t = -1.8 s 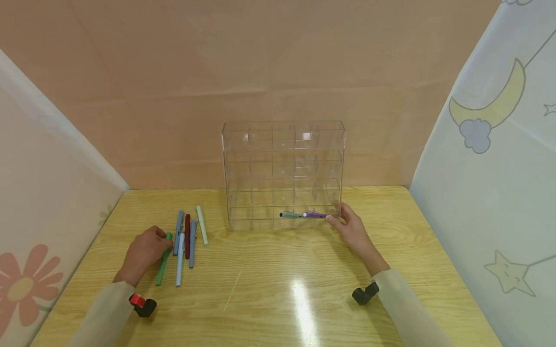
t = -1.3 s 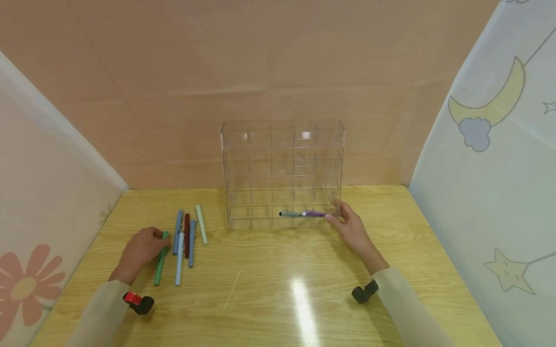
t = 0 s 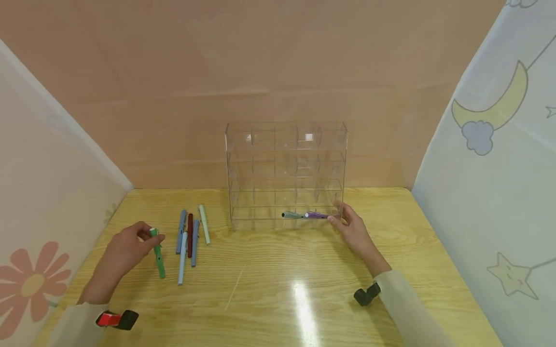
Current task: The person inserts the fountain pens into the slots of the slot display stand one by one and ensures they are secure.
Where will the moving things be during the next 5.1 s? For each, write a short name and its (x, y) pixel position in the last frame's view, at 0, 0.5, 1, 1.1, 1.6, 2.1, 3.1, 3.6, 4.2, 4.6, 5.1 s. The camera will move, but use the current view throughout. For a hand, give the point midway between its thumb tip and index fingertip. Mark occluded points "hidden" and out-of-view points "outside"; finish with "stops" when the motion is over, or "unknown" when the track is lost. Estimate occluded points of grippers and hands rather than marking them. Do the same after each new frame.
green fountain pen: (158, 254) (154, 241) (163, 228) (166, 227) (189, 222) (207, 219) (234, 213) (245, 210) (257, 209) (263, 210) (268, 214)
left hand: (159, 238) (148, 233) (151, 223) (155, 222) (179, 217) (196, 216) (226, 212) (238, 208) (251, 205) (259, 208) (266, 213)

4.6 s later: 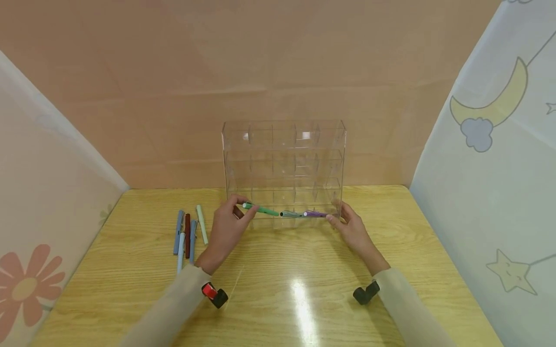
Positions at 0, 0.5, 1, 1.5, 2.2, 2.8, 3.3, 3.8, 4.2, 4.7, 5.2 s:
green fountain pen: (261, 210) (267, 214) (271, 216) stops
left hand: (257, 208) (265, 213) (270, 216) (272, 217) (271, 217) (264, 216) (258, 218) (241, 224) (209, 224) (183, 224) (174, 231)

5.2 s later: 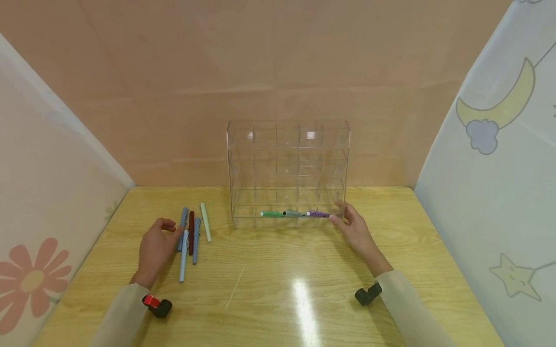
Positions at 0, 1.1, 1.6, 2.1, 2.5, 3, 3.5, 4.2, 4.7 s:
gray-blue fountain pen: (182, 227) (181, 216) (175, 215) (167, 221) (167, 226) (169, 225) (167, 230) (184, 223) (218, 215)
left hand: (178, 228) (180, 223) (174, 220) (173, 220) (171, 220) (166, 223) (164, 227) (190, 222) (222, 215)

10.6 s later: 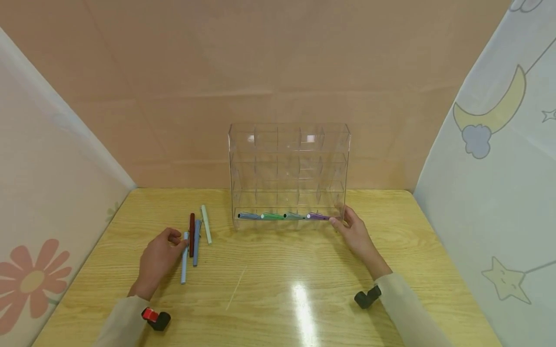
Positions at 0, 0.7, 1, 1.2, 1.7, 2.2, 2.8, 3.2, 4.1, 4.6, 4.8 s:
light blue fountain pen: (184, 257) (185, 257) (179, 258) (175, 258) (168, 255) (165, 248) (161, 230) (163, 221) (194, 212) (208, 211) (213, 211)
left hand: (184, 242) (185, 241) (183, 241) (181, 241) (178, 238) (170, 234) (154, 223) (150, 216) (177, 208) (195, 207) (200, 207)

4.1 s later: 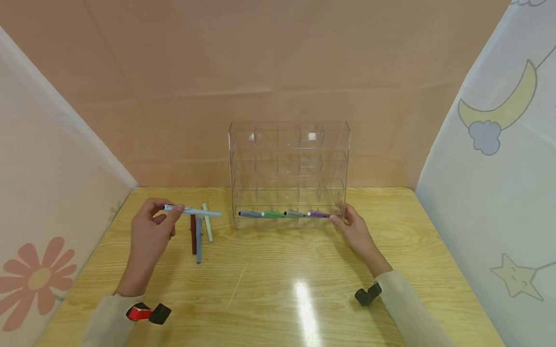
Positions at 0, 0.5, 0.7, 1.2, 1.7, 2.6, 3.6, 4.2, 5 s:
light blue fountain pen: (192, 211) (207, 211) (212, 210) (218, 213) (225, 214) (230, 215) stops
left hand: (178, 207) (195, 206) (201, 206) (212, 211) (220, 215) (231, 215) (229, 218) (208, 218) (191, 221)

